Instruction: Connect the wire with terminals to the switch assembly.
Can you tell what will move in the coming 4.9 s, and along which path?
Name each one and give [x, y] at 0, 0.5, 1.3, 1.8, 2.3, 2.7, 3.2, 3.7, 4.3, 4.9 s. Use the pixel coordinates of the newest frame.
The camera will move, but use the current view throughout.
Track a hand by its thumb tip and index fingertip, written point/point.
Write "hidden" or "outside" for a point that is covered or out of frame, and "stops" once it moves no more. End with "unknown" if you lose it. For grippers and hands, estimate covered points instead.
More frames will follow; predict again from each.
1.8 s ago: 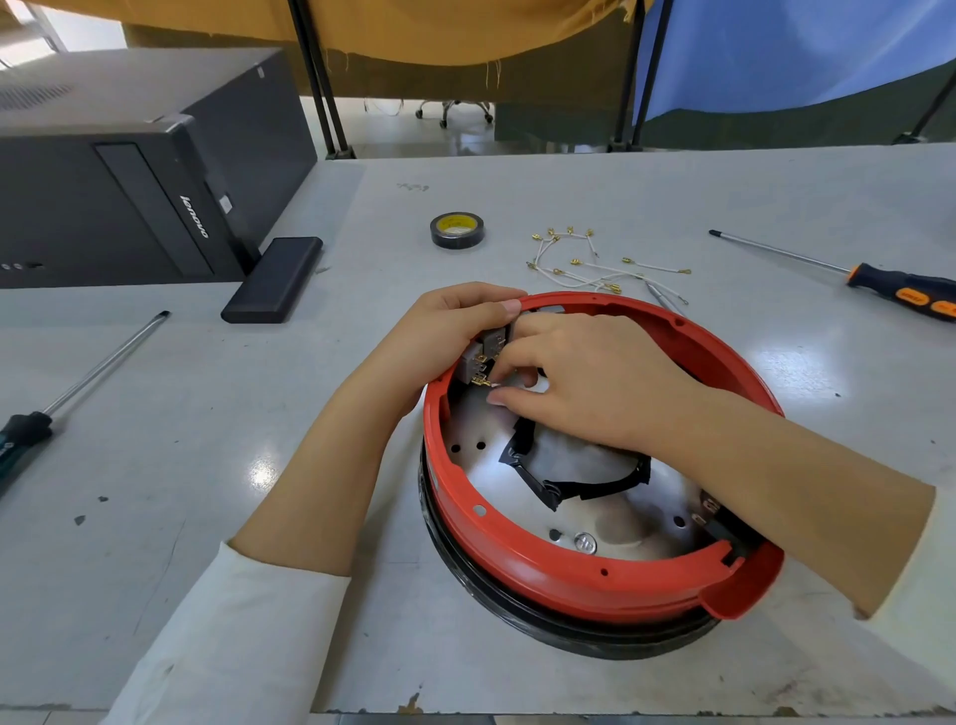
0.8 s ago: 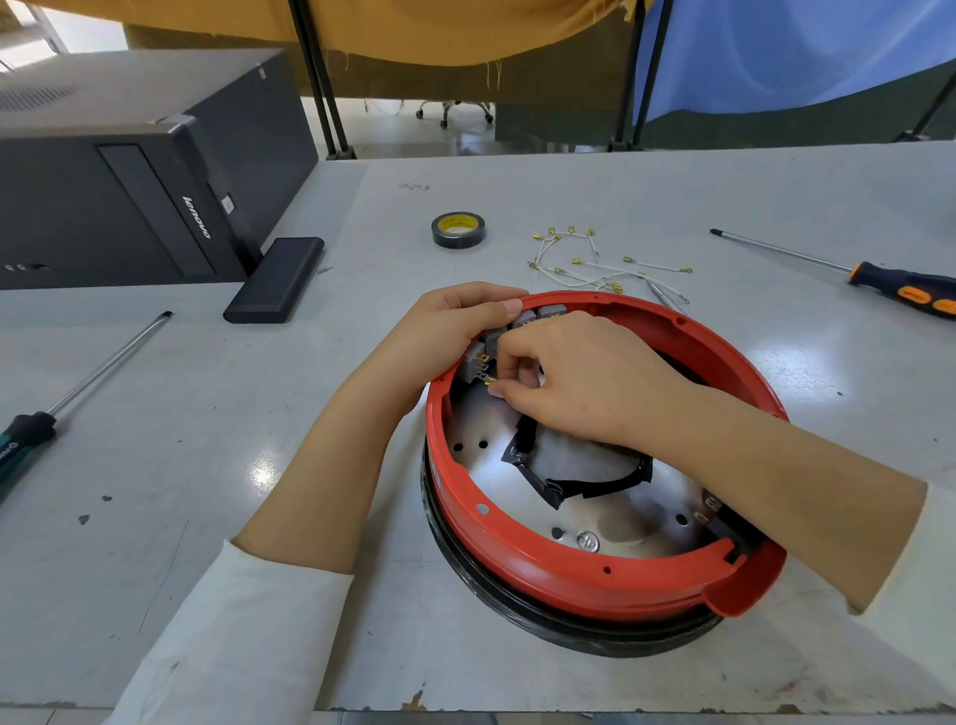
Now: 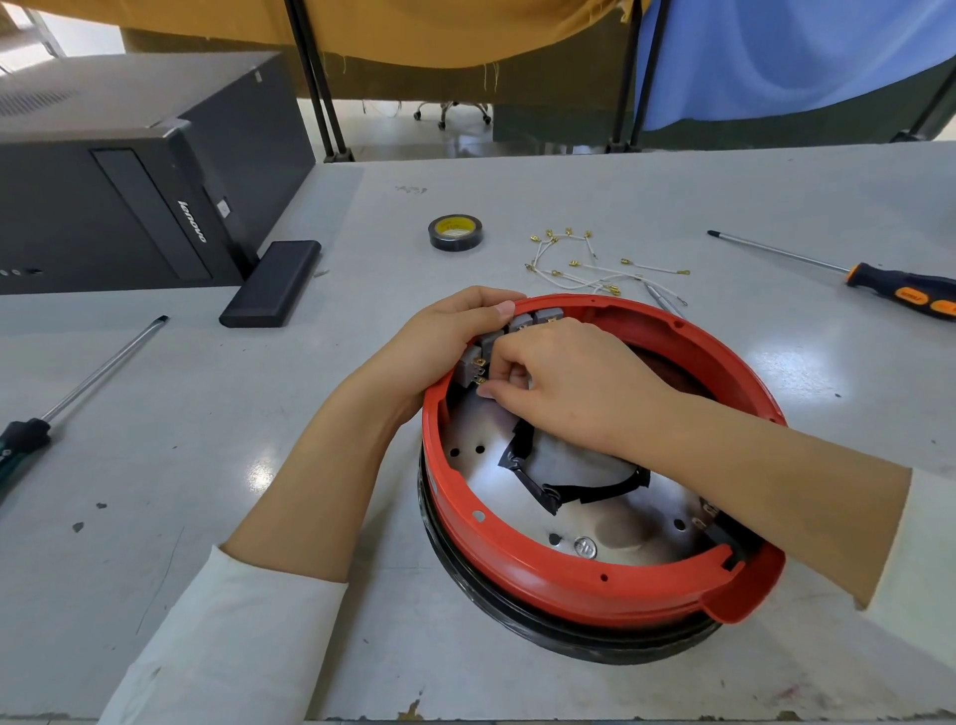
long white wire harness with several brass terminals: [554, 256] [554, 256] [554, 256] [554, 256] [554, 256] [554, 256] [585, 229] [481, 236] [409, 300] [404, 289]
left hand: [508, 314]/[525, 307] [506, 311]/[527, 308] [517, 292]/[531, 300] [526, 279]/[503, 324] [527, 280]/[501, 326] [526, 280]/[502, 325] [525, 277]/[504, 326] [491, 250]/[493, 269] [377, 317]/[375, 291] [465, 254]/[482, 257]
right hand: [475, 384]/[502, 390] [469, 380]/[493, 383] [589, 264]/[579, 275] [569, 294]/[565, 271] [572, 311]/[560, 299] [590, 270]/[601, 267] [618, 241]/[607, 254] [524, 225]/[517, 246] [541, 252]/[539, 260] [591, 295]/[590, 291]

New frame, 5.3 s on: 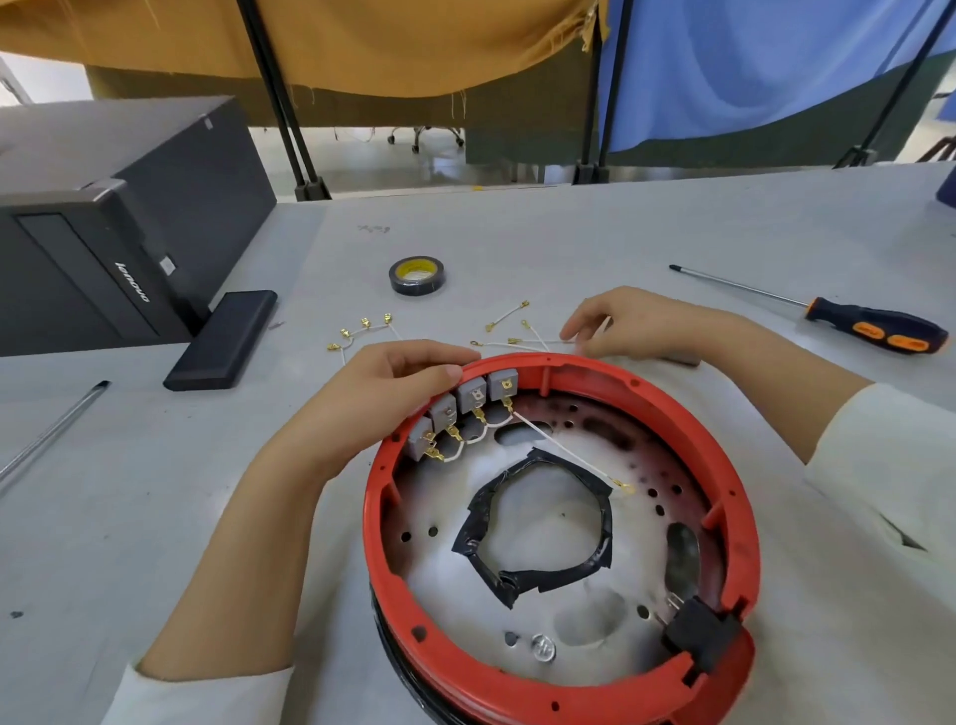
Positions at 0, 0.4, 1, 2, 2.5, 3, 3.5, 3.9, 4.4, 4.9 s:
round red and black cooker base: [560, 538] [570, 581] [573, 582] [579, 584] [572, 584] stops
short white wire with brass terminals: [550, 333] [550, 333] [540, 347] [527, 356] [480, 422] [483, 442] [482, 421] [484, 420] [496, 427] [560, 610]
left hand: [454, 369]/[480, 360] [493, 404]/[499, 374] [489, 406]/[505, 381] [493, 399]/[507, 373] [478, 344]/[486, 291] [492, 372]/[500, 359] [483, 360]/[481, 362] [485, 359]/[484, 362] [481, 359]/[484, 352] [497, 379]/[508, 372]
right hand: [578, 350]/[561, 339] [566, 358]/[562, 359] [567, 355]/[562, 356] [559, 336]/[564, 338] [510, 330]/[486, 336] [512, 365]/[489, 354] [498, 338]/[485, 314] [502, 357]/[488, 343] [498, 310]/[473, 284] [516, 456]/[513, 458]

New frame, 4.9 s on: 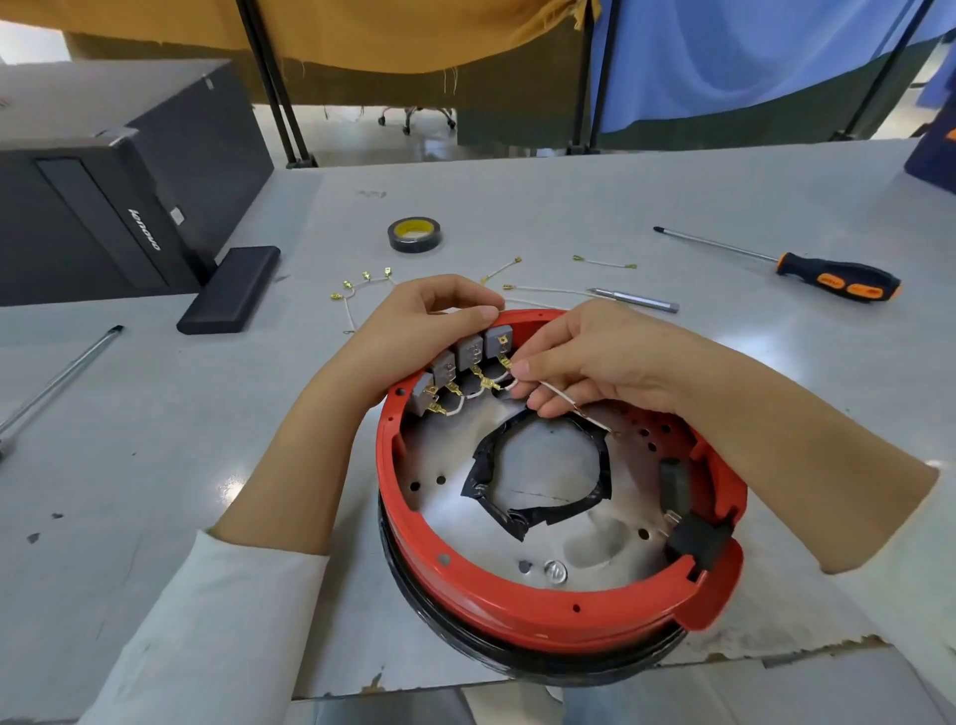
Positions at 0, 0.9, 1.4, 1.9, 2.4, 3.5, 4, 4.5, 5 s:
right hand: [511, 375]/[508, 377] [509, 369]/[507, 362] [502, 365]/[504, 362] [502, 363]/[502, 359] [497, 350]/[509, 348] [481, 367]/[511, 383] [484, 370]/[511, 383] [482, 366]/[507, 381] [474, 363]/[501, 379]

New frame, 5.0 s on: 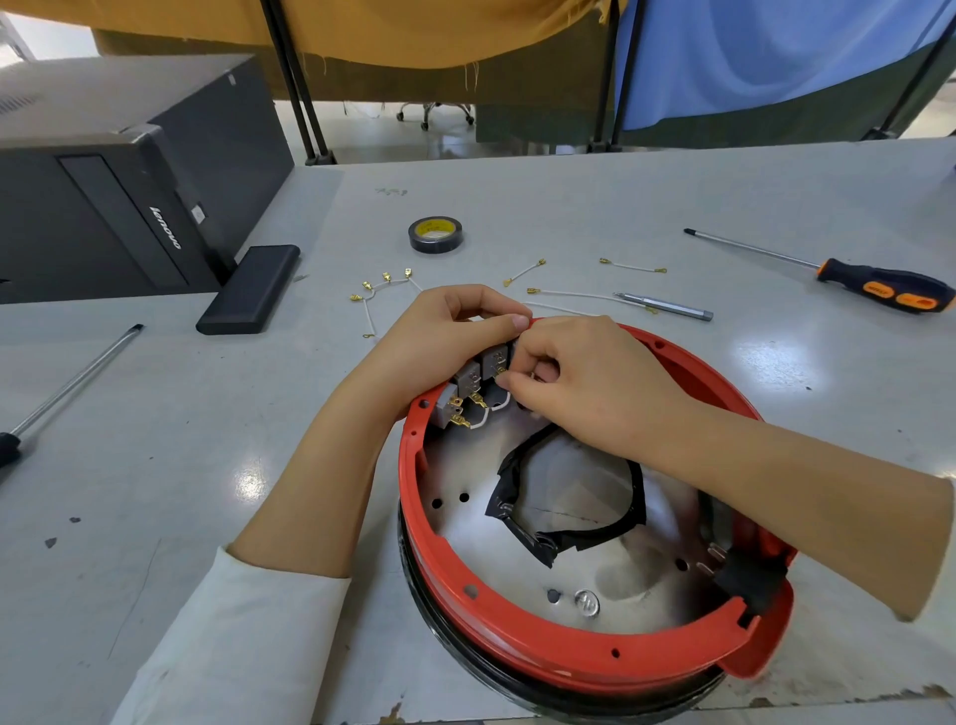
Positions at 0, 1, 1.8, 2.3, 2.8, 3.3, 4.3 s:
round red and black cooker base: [593, 510] [590, 508] [586, 478] [585, 475] [590, 477] stops
short white wire with brass terminals: [633, 268] [633, 268] [633, 268] [620, 269] [592, 241] [551, 295] [559, 328]
left hand: [521, 322]/[529, 320] [523, 323]/[528, 314] [547, 317]/[553, 307] [546, 316]/[549, 300] [537, 299]/[536, 273] [539, 279]/[531, 255] [533, 278]/[533, 283]
right hand: [499, 374]/[528, 392] [497, 371]/[525, 378] [631, 271]/[620, 276] [638, 259]/[618, 272] [586, 243]/[587, 250] [531, 285]/[534, 285] [527, 306]/[533, 304]

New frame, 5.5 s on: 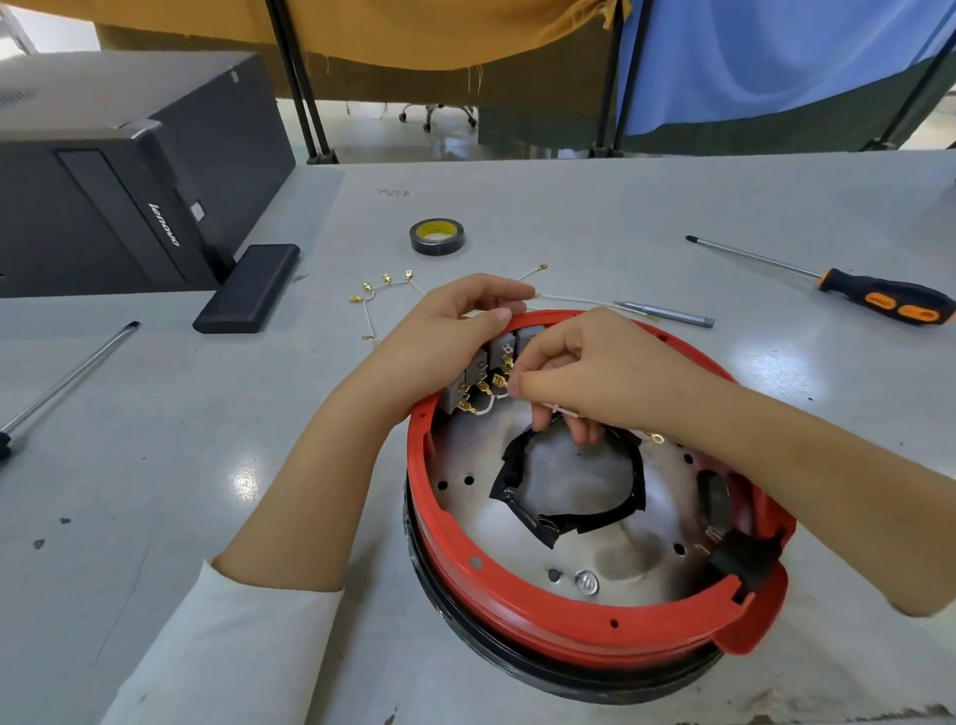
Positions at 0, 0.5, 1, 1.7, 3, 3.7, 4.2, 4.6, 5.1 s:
long white wire harness with several brass terminals: [385, 293] [385, 293] [385, 293] [385, 293] [392, 302] [388, 202] [525, 204] [588, 368] [585, 437]
short white wire with brass terminals: [544, 401] [530, 411] [534, 409] [488, 384] [534, 409] stops
left hand: [505, 311]/[538, 291] [502, 313]/[535, 294] [502, 312]/[536, 291] [499, 315]/[535, 293] [394, 322]/[355, 327] [331, 219]/[339, 230] [472, 221]/[465, 242] [466, 251]/[480, 298] [522, 308]/[538, 310]
right hand: [511, 381]/[508, 396] [490, 389]/[488, 403] [493, 389]/[494, 402] [487, 377]/[495, 397] [545, 304]/[545, 323] [544, 295]/[543, 319] [608, 140]/[571, 185] [591, 289]/[574, 308] [542, 348]/[541, 380]

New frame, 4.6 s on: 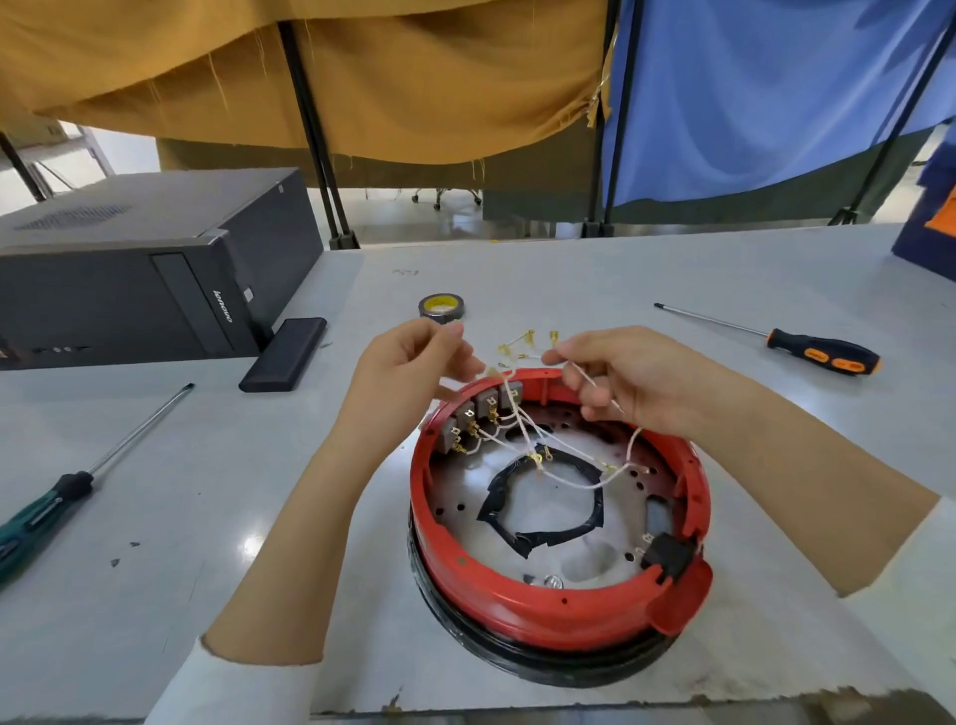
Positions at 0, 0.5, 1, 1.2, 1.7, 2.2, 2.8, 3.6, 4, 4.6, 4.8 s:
long white wire harness with several brass terminals: [553, 411] [555, 467] [544, 465] [542, 465] [540, 465] [535, 466] [529, 462] [528, 466] [525, 465] [529, 469] [531, 470]
left hand: [455, 325]/[467, 359] [504, 366]/[518, 367] [504, 362]/[519, 364] [503, 361]/[518, 363] [503, 364]/[520, 364] [507, 362]/[519, 362] [506, 362]/[519, 363] [507, 364]/[523, 365] stops
right hand: [553, 350]/[540, 365] [519, 397]/[520, 423] [515, 403]/[517, 425] [513, 403]/[518, 425] [514, 401]/[516, 423] [510, 398]/[513, 420] [514, 394]/[523, 424] [508, 415]/[496, 414] [502, 407]/[488, 408] [486, 399]/[509, 415] [492, 398]/[509, 413]

